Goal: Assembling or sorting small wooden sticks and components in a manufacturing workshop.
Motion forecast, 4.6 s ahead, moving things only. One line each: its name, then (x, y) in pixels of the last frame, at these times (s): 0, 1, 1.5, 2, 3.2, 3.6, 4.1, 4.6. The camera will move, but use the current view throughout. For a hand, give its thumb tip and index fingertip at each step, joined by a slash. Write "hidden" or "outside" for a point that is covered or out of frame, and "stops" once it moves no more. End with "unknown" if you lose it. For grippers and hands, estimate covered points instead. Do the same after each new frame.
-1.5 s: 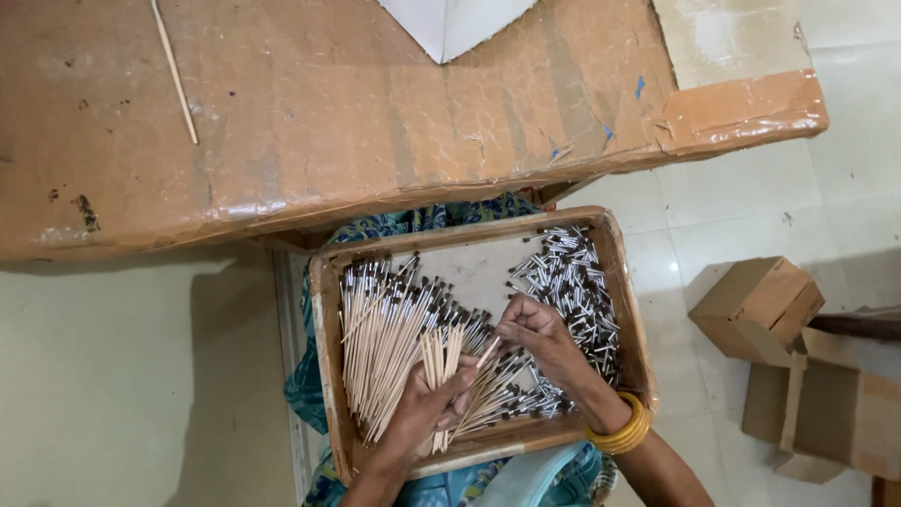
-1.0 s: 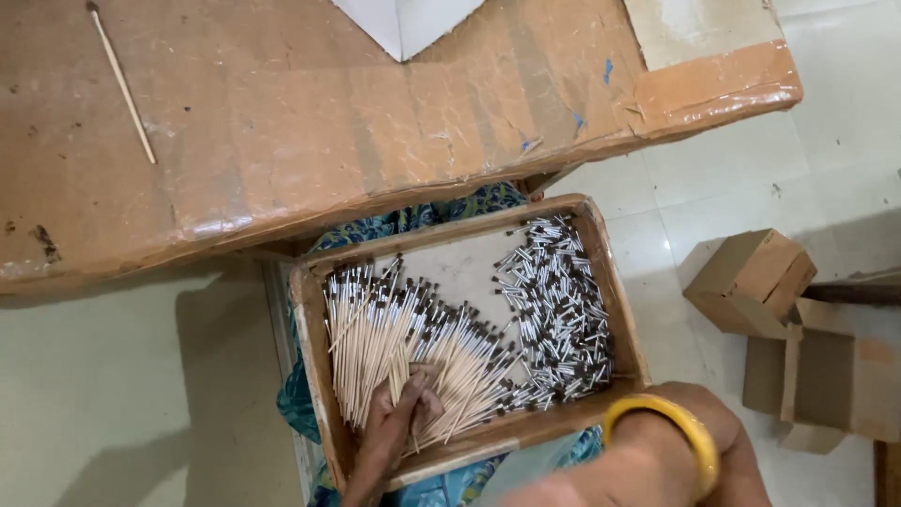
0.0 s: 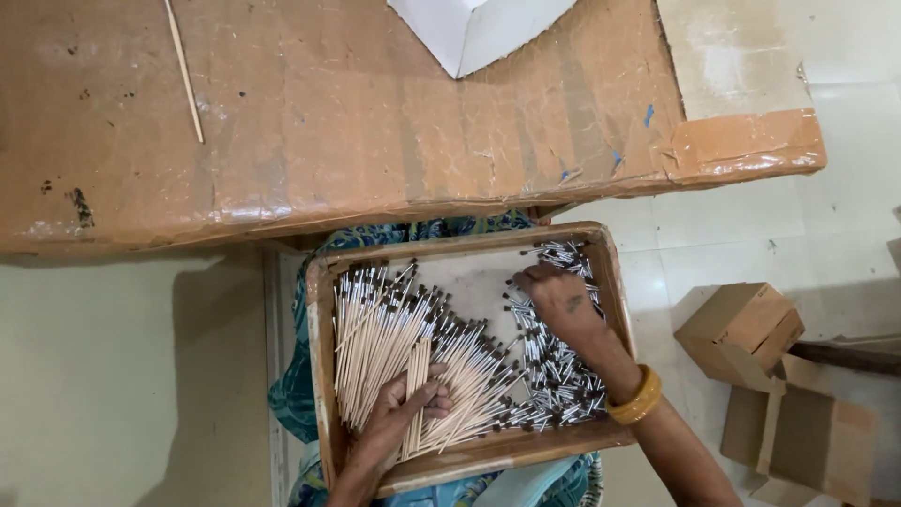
bundle of wooden sticks: (417, 383) (421, 379) (438, 386) (404, 397) (451, 386) (405, 403) (421, 394) (451, 379)
wooden brush handle: hidden (455, 365) (485, 376) hidden hidden hidden hidden hidden
wooden brush handle: hidden hidden hidden hidden hidden hidden (449, 381) (490, 366)
left hand: (430, 383)/(443, 368) (442, 377)/(450, 367) (465, 390)/(474, 383) (419, 404)/(425, 381) (462, 395)/(470, 379) (416, 408)/(425, 398) (441, 401)/(438, 379) (473, 383)/(492, 374)
right hand: (538, 286)/(519, 277) (512, 302)/(511, 298) (505, 344)/(504, 347) (534, 280)/(530, 269) (498, 329)/(495, 334) (531, 284)/(528, 272) (531, 278)/(528, 255) (519, 327)/(512, 328)

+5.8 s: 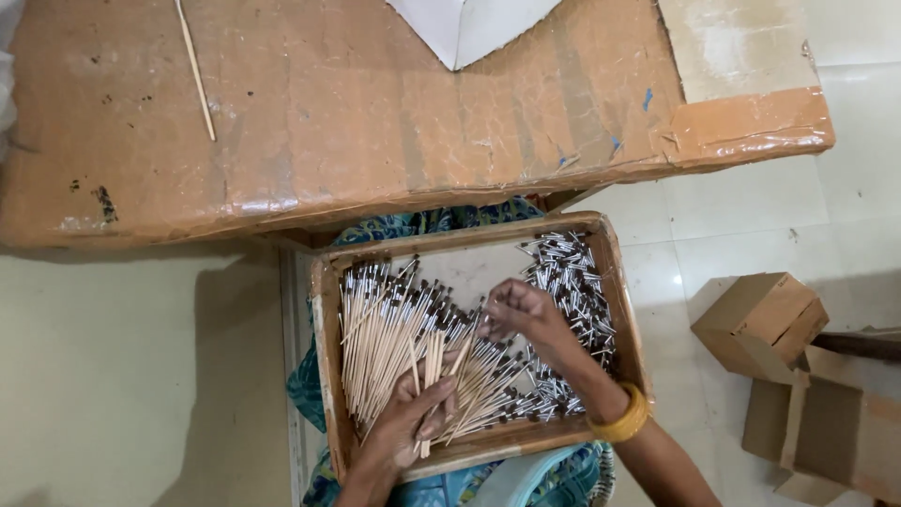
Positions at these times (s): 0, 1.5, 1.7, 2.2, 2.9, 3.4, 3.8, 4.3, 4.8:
bundle of wooden sticks: (429, 377) (450, 371) (459, 366) (452, 368) (449, 372) (420, 383) (446, 377) (449, 376) (457, 381)
left hand: (445, 379)/(454, 359) (462, 379)/(462, 383) (469, 374)/(480, 362) (467, 374)/(480, 356) (478, 378)/(487, 373) (429, 396)/(432, 368) (448, 384)/(461, 370) (469, 385)/(484, 375) (454, 391)/(459, 364)
right hand: (489, 306)/(490, 308) (517, 308)/(506, 297) (537, 302)/(518, 288) (516, 319)/(507, 324) (506, 334)/(505, 339) (514, 302)/(510, 300) (509, 299)/(510, 296) (519, 331)/(516, 333) (513, 326)/(506, 321)

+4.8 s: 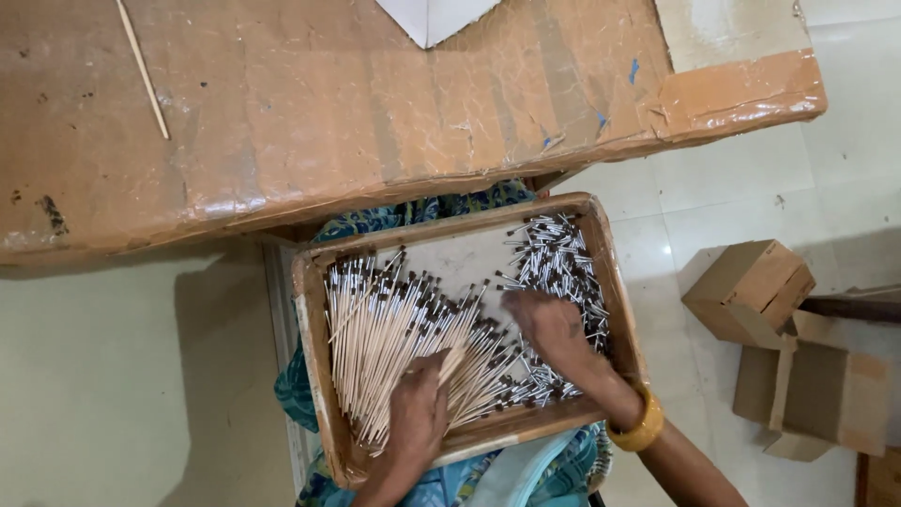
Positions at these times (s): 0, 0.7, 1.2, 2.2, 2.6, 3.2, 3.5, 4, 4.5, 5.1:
bundle of wooden sticks: (448, 369) (434, 359) (453, 360) (459, 358) (460, 358) (469, 363) (427, 363) (444, 363) (444, 368) (419, 381)
left hand: (445, 379)/(449, 352) (440, 367)/(453, 358) (463, 363)/(474, 345) (473, 364)/(485, 355) (474, 364)/(485, 356) (469, 373)/(475, 365) (433, 379)/(437, 360) (462, 365)/(477, 350) (470, 371)/(480, 363) (425, 388)/(429, 376)
right hand: (503, 312)/(496, 307) (516, 279)/(520, 273) (509, 306)/(501, 311) (531, 297)/(520, 306) (530, 301)/(523, 311) (499, 320)/(495, 328) (521, 282)/(509, 261) (510, 307)/(504, 311) (507, 319)/(506, 323) (524, 257)/(518, 244)

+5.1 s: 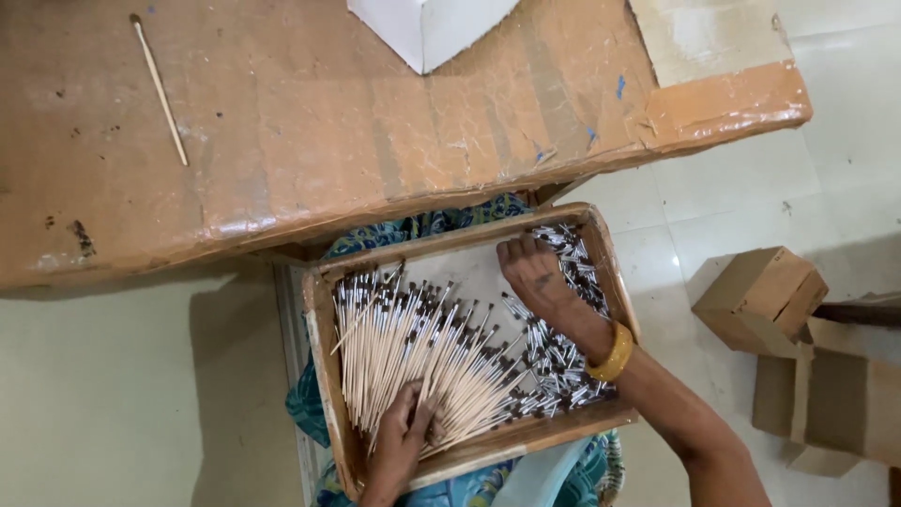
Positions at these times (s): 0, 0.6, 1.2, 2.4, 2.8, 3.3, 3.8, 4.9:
bundle of wooden sticks: (424, 387) (459, 367) (462, 370) (464, 368) (465, 368) (454, 373) (429, 388) (452, 388)
left hand: (430, 394)/(433, 382) (471, 372)/(481, 365) (480, 376)/(487, 375) (467, 374)/(477, 356) (478, 372)/(487, 371) (480, 379)/(488, 377) (434, 395)/(441, 380) (453, 390)/(455, 378)
right hand: (524, 262)/(518, 249) (513, 321)/(510, 325) (516, 332)/(515, 338) (518, 295)/(518, 292) (514, 329)/(511, 335) (512, 335)/(512, 340) (526, 292)/(513, 279) (488, 346)/(484, 354)

